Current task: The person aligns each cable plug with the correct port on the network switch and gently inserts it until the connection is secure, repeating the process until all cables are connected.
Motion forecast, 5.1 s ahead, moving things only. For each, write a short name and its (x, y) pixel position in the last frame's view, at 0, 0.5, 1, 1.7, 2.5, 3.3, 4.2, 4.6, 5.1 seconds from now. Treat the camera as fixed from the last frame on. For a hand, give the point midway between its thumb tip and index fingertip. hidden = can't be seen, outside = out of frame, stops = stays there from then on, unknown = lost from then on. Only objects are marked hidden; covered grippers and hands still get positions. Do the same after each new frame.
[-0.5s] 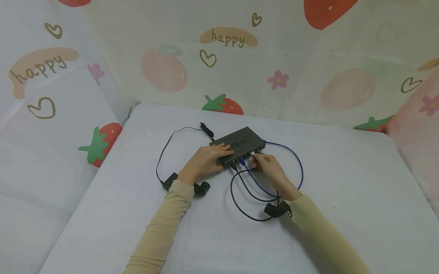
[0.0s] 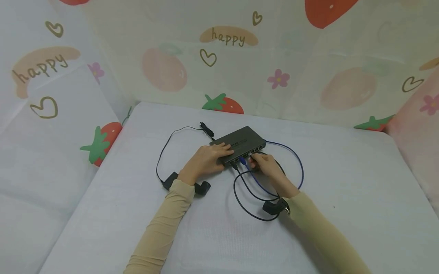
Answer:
black ethernet cable: (263, 220) (265, 219) (270, 214) (282, 213) (281, 227) (286, 193) (275, 190) stops
black ethernet cable: (276, 199) (276, 199) (276, 199) (276, 199) (276, 199) (276, 199) (276, 199) (278, 194) (286, 192)
right hand: (247, 158) (246, 158) (245, 156) (245, 156) (250, 165) (266, 174) (262, 160) (262, 158) (288, 157)

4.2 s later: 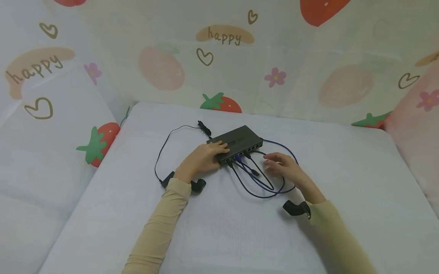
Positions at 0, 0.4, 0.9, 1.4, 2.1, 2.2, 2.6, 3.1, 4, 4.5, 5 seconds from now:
black ethernet cable: (273, 189) (273, 189) (273, 189) (273, 189) (273, 189) (273, 189) (308, 180) (325, 182) (301, 188) (306, 189) (308, 191)
black ethernet cable: (276, 195) (276, 192) (283, 190) (293, 198) (284, 200) (284, 200) (284, 200) (284, 200) (284, 200) (299, 196) (303, 197)
blue ethernet cable: (293, 189) (293, 189) (293, 186) (305, 191) (303, 189) (303, 189) (303, 189) (303, 189) (302, 190) (311, 188) (314, 190)
right hand: (259, 159) (260, 157) (285, 156) (301, 168) (265, 179) (259, 183) (293, 182) (328, 159) (292, 158) (304, 159) (306, 162)

